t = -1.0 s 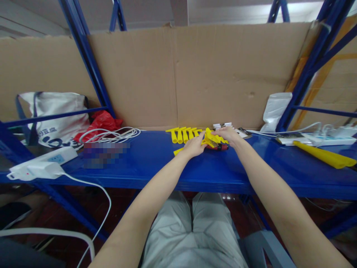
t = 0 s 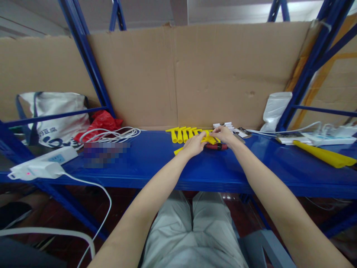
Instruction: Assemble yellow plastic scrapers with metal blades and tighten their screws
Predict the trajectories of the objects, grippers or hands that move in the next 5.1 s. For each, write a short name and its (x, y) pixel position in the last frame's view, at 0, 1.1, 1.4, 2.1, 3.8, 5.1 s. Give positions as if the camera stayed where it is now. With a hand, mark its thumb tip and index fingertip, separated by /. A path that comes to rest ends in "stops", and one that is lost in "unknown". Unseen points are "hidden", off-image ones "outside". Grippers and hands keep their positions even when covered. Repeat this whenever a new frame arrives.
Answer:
right hand: (210, 135)/(212, 134) (213, 130)/(212, 133) (237, 137)/(232, 135) (232, 141)/(227, 139) (227, 137)/(225, 138) (213, 133)/(212, 131)

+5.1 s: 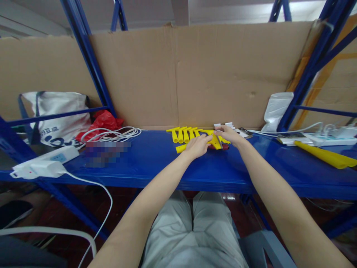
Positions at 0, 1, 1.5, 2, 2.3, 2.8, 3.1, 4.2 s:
yellow scraper with metal blade: (197, 145) (194, 145) (193, 144) (184, 137) (189, 143) (192, 150) stops
yellow plastic clamp plate: (215, 141) (208, 139) (207, 138) (186, 119) (191, 127) (199, 135) stops
left hand: (209, 143)/(211, 141) (203, 143)/(206, 135) (201, 142)/(204, 135) (190, 125)/(191, 125) (196, 132)/(194, 131) (203, 140)/(202, 139) stops
right hand: (214, 133)/(213, 131) (205, 138)/(210, 141) (205, 133)/(208, 139) unknown

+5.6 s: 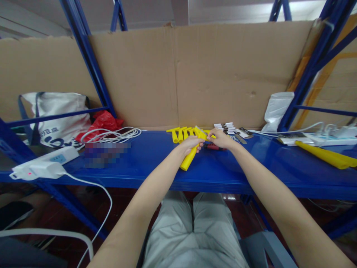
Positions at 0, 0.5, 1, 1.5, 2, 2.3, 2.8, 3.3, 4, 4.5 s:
yellow plastic clamp plate: (201, 135) (201, 132) (202, 131) (202, 131) (199, 129) (195, 131) (193, 132) (193, 133) (196, 135) (197, 136)
red and black screwdriver: (216, 147) (216, 147) (216, 147) (216, 147) (216, 147) (216, 147) (215, 143) (218, 130) (230, 122) (229, 122)
left hand: (205, 141)/(204, 139) (204, 138)/(204, 137) (206, 137)/(205, 137) (206, 138)/(205, 137) (204, 136)/(203, 135) (199, 135)/(198, 134) (197, 137)/(197, 135) (199, 137)/(197, 136) (200, 141)/(200, 139) (201, 140)/(201, 140)
right hand: (208, 138)/(207, 139) (206, 134)/(207, 133) (207, 134)/(208, 129) (207, 135)/(207, 129) (205, 132)/(208, 130) (212, 147)/(216, 147) (215, 147)/(220, 147) (223, 116)/(228, 123) (246, 104)/(241, 112) (244, 106)/(244, 114)

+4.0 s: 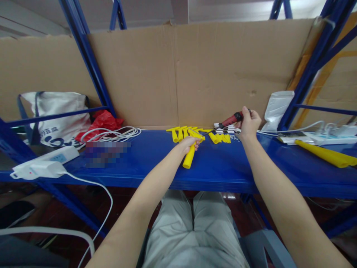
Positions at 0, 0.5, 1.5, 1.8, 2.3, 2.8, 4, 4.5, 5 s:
yellow plastic clamp plate: (196, 135) (196, 135) (194, 133) (193, 133) (195, 134) (194, 133) (188, 131) stops
red and black screwdriver: (229, 121) (229, 121) (225, 122) (224, 123) (225, 122) (223, 123) (217, 120) stops
left hand: (200, 140)/(200, 138) (201, 140)/(201, 139) (199, 139)/(198, 137) (198, 138)/(197, 136) (200, 139)/(199, 138) (199, 139)/(199, 138) (195, 137)/(193, 134) stops
right hand: (246, 103)/(241, 111) (244, 105)/(244, 114) (237, 108)/(238, 112) (236, 108)/(237, 113) (238, 107)/(239, 113) (235, 108)/(236, 114) (232, 108)/(231, 114) (232, 108)/(231, 115) (231, 110)/(236, 117)

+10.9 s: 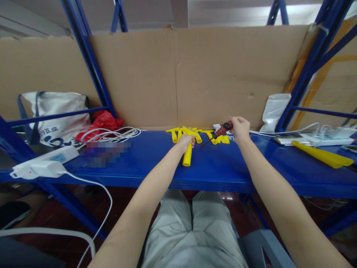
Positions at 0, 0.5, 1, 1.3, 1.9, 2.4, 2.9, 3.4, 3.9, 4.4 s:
yellow scraper with metal blade: (188, 147) (188, 147) (190, 145) (193, 148) (194, 149) (194, 149) (196, 149) (198, 147) stops
yellow plastic clamp plate: (189, 132) (189, 131) (191, 131) (198, 133) (201, 135) (201, 135) (205, 135) (208, 136) stops
red and black screwdriver: (220, 132) (214, 141) (209, 146) stops
left hand: (196, 137)/(195, 135) (196, 137)/(195, 136) (196, 137)/(196, 133) (198, 145)/(201, 129) (198, 146)/(205, 132) (199, 146)/(205, 133) (200, 146)/(209, 137) stops
right hand: (229, 116)/(232, 121) (220, 135)/(224, 137) (218, 142)/(220, 144) (237, 134)/(238, 132) (235, 140)/(231, 138) (232, 140)/(230, 139) (232, 142)/(230, 143) (216, 135)/(214, 136) (211, 137)/(212, 139) (209, 136)/(212, 139)

